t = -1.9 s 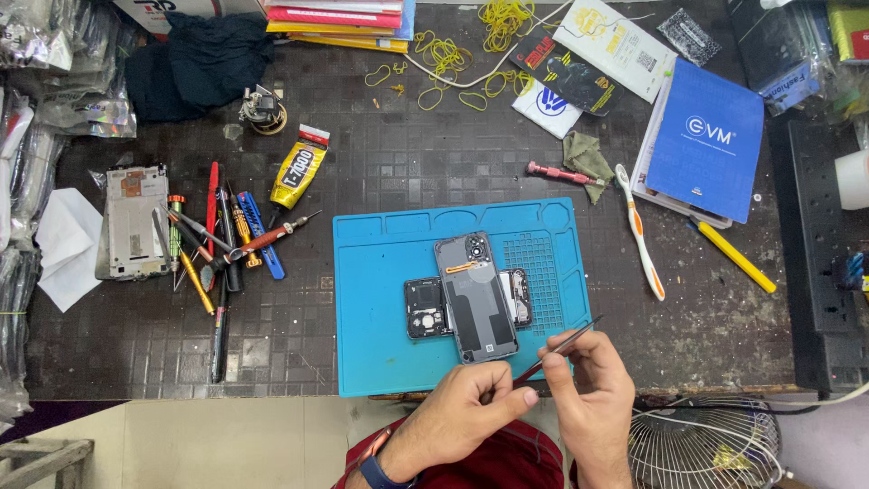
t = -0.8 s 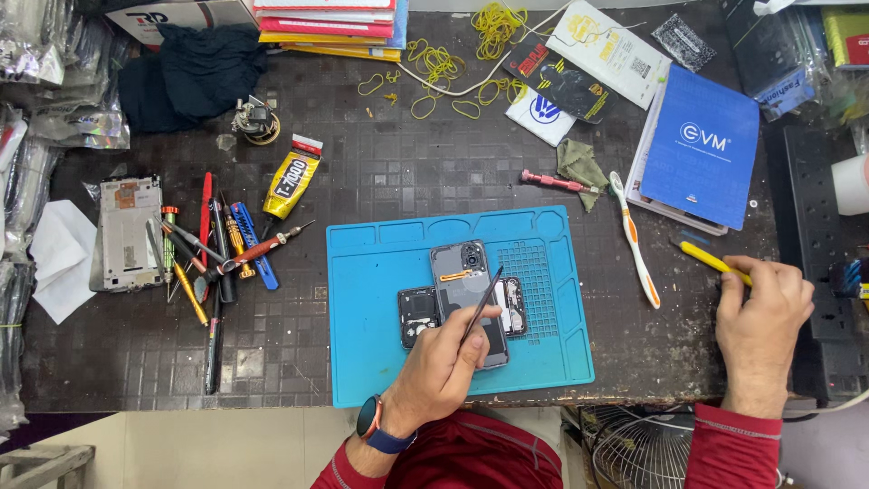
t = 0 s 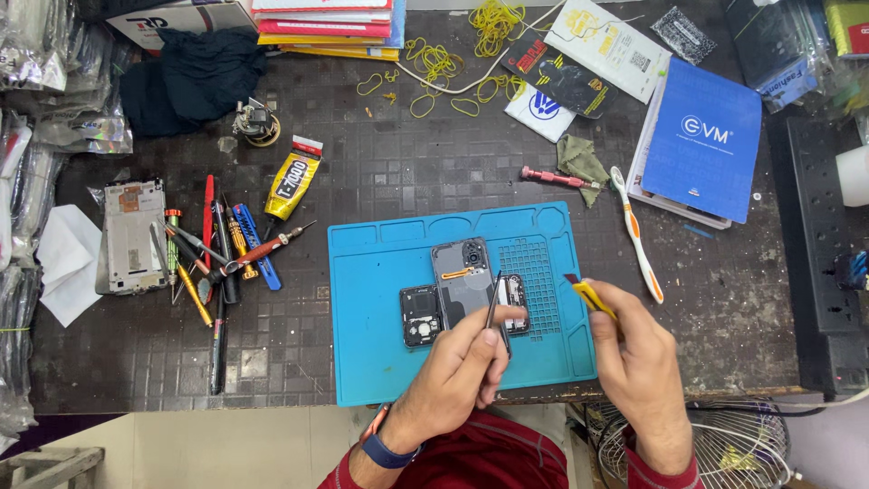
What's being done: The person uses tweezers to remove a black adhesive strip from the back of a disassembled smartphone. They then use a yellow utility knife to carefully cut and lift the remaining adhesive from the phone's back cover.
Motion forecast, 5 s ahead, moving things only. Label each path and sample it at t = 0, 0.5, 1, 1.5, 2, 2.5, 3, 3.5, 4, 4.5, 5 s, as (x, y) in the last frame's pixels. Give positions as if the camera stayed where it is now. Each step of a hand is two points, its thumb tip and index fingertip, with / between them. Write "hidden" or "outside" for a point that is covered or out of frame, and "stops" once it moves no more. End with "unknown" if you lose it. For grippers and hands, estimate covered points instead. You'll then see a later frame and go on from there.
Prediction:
metal tweezers: (492, 318) (502, 326) (504, 351) (494, 407) (501, 365) (495, 360) (498, 355) (502, 364) (516, 372) (496, 385) (517, 354)
yellow utility knife: (602, 307) (568, 323) (571, 319) (639, 248) (585, 333) (594, 345) (611, 332) (602, 318) (643, 250) (738, 284) (627, 339)
left hand: (488, 329)/(519, 322) (498, 323)/(507, 359) (502, 336)/(504, 379) (490, 399)/(471, 449) (498, 348)/(483, 397) (489, 344)/(471, 390) (493, 343)/(479, 386) (502, 348)/(493, 388) (511, 372)/(497, 418) (480, 340)/(481, 414) (518, 357)/(536, 363)
right hand: (594, 310)/(597, 289) (550, 320)/(541, 303) (541, 323)/(521, 315) (615, 244)/(596, 218) (553, 333)/(530, 329) (582, 343)/(536, 346) (573, 333)/(528, 339) (555, 336)/(522, 332) (607, 249)/(575, 237) (706, 269)/(686, 247) (594, 338)/(579, 326)

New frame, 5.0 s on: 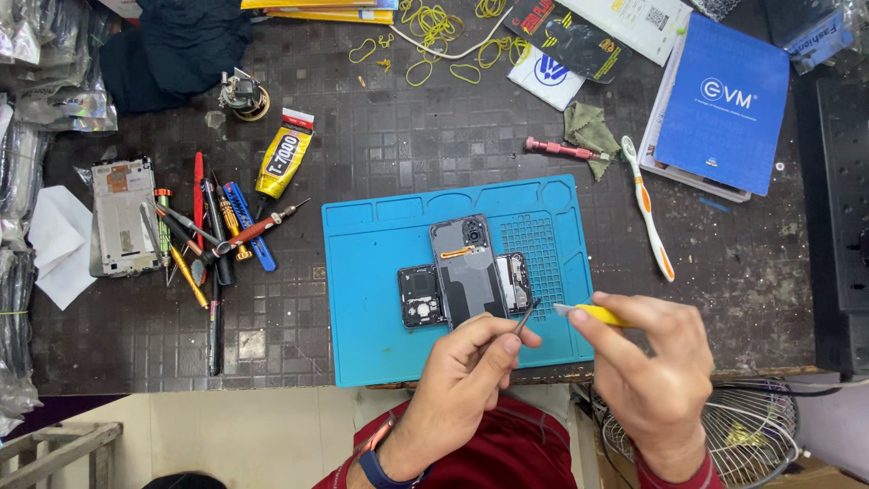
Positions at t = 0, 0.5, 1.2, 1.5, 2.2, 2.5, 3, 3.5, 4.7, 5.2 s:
metal tweezers: (513, 336) (519, 356) (513, 358) (521, 369) (542, 357) (541, 348) (597, 363) (619, 356) (493, 334) (494, 336)
yellow utility knife: (630, 321) (647, 279) (722, 258) stops
gray smartphone back cover: (470, 281) (470, 281) (470, 281) (470, 281) (470, 281) (468, 286) (484, 311) (492, 328) (471, 311) (476, 307)
left hand: (514, 339)/(533, 344) (524, 361)/(538, 349) (528, 365)/(534, 346) (539, 372)/(546, 360) (405, 293)/(422, 309) (404, 292)/(422, 307) (373, 267)/(434, 232) (372, 273)/(457, 252) (374, 264)/(421, 313) (390, 260)/(423, 316)
right hand: (595, 319)/(579, 308) (614, 266)/(593, 244) (594, 307)/(597, 286) (547, 347)/(540, 342) (513, 336)/(532, 329) (508, 339)/(523, 344) (566, 347)/(563, 351) (589, 339)/(582, 338) (458, 334)/(461, 321) (455, 336)/(457, 324)

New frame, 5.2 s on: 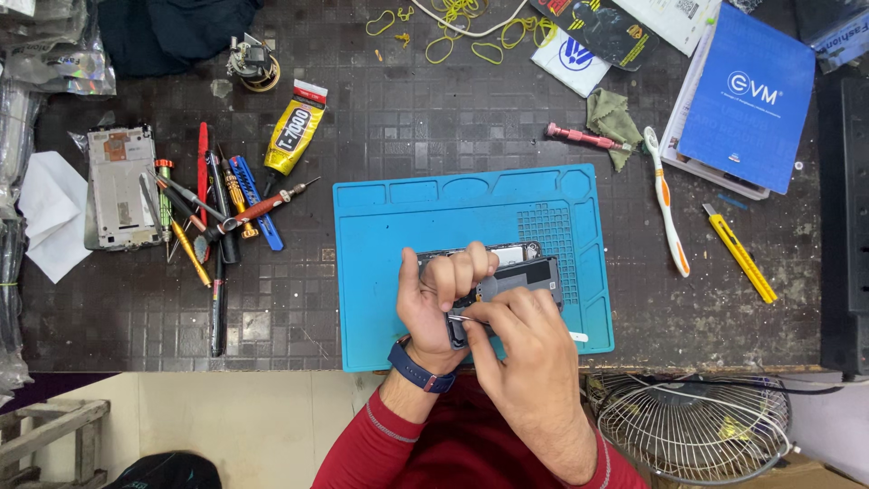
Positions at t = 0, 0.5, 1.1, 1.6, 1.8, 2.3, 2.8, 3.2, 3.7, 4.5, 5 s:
metal tweezers: (511, 327) (503, 330) (497, 333) (493, 323) (492, 322) (494, 321) (496, 314) (501, 315) (502, 308) (502, 312) (484, 322)
left hand: (405, 245)/(437, 304) (403, 247)/(438, 302) (397, 245)/(431, 297) (396, 245)/(432, 293) (395, 247)/(432, 293) (392, 248)/(431, 292) stops
right hand: (470, 325)/(473, 313) (465, 325)/(469, 314) (463, 327)/(476, 310) (478, 333)/(473, 310) (487, 330)/(473, 307) (483, 332)/(476, 311) (497, 322)/(492, 305) (504, 325)/(503, 306) (502, 317)/(504, 298) (499, 322)/(513, 309) (477, 334)/(486, 316)

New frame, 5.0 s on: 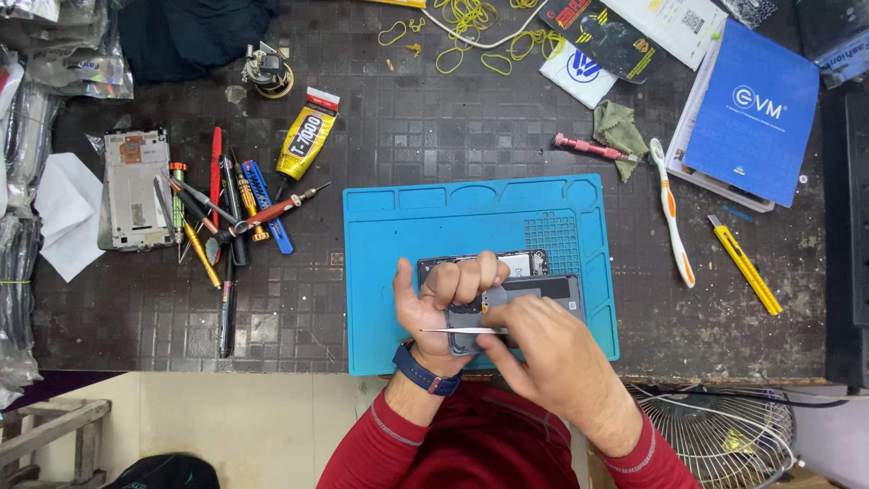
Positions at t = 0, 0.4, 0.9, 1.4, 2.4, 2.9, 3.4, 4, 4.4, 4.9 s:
metal tweezers: (492, 330) (516, 311) (596, 321) (668, 412) (678, 303) (749, 346) (791, 364) (581, 365) (534, 355) (526, 351)
gray smartphone back cover: (515, 315) (510, 316) (530, 342) (566, 335) (545, 323) (602, 322) (584, 326) (484, 248) (480, 252) (473, 255)
left hand: (400, 259)/(436, 297) (413, 253)/(444, 298) (513, 299)/(523, 322) (574, 381)/(563, 394) (428, 327)/(446, 351) (523, 298)/(570, 287) (516, 298)/(606, 324) (423, 232)/(531, 234) (420, 241)/(521, 241) (414, 248)/(513, 243)
right hand: (485, 342)/(494, 325) (514, 317)/(522, 301) (600, 341)/(598, 310) (740, 439)/(694, 419) (597, 316)/(631, 315) (644, 322)/(704, 349) (736, 377)/(716, 342) (565, 356)/(567, 329) (524, 352)/(528, 335) (502, 341)/(517, 336)

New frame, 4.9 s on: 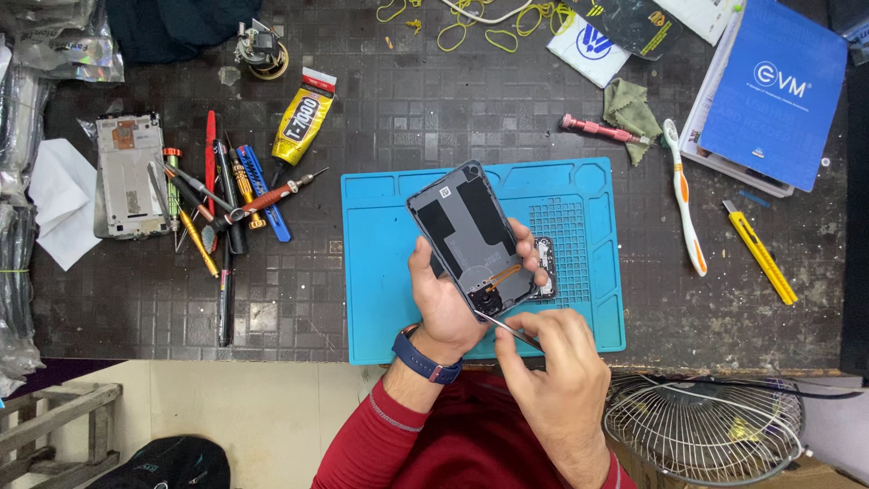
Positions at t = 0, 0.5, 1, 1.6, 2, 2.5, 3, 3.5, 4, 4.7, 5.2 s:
metal tweezers: (527, 340) (521, 335) (515, 334) (515, 336) (519, 334) (518, 330) (519, 329) (523, 313) (533, 316) stops
gray smartphone back cover: (472, 240) (462, 236) (458, 236) (456, 234) (456, 235) (460, 233) (461, 233) (479, 239) (499, 246) stops
left hand: (411, 234)/(514, 229) (401, 233)/(499, 225) (397, 229)/(491, 223) (396, 230)/(491, 223) (398, 230)/(492, 223) (399, 227)/(495, 224) (404, 221)/(499, 222) (420, 220)/(527, 227) (438, 223)/(545, 237) (436, 223)/(539, 228) (436, 222)/(538, 225)
right hand: (502, 329)/(518, 324) (496, 322)/(507, 315) (490, 322)/(501, 315) (485, 320)/(497, 317) (491, 322)/(505, 316) (489, 317)/(499, 311) (495, 327)/(504, 309) (515, 323)/(513, 299) (530, 324)/(537, 303) (531, 327)/(539, 308) (533, 322)/(547, 307)

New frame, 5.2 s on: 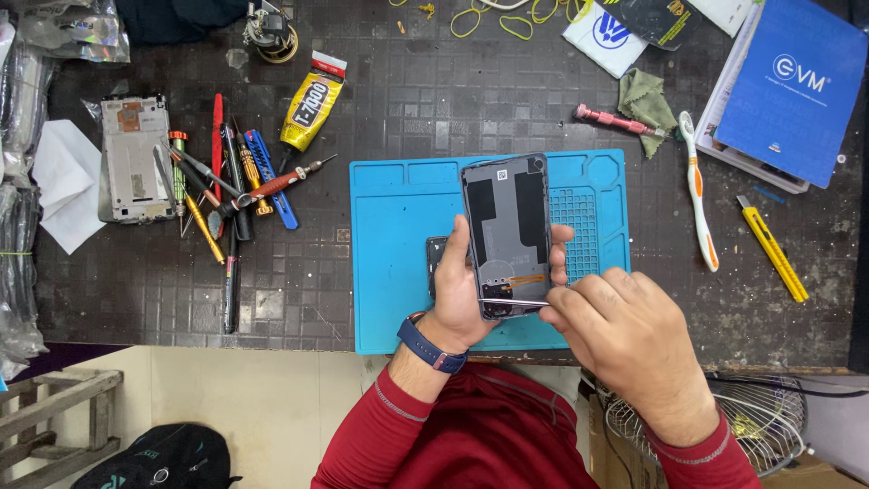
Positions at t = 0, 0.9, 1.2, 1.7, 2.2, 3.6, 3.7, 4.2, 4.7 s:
left hand: (448, 211)/(553, 217) (453, 211)/(557, 216) (456, 210)/(558, 217) (458, 211)/(557, 214) (464, 210)/(557, 209) stops

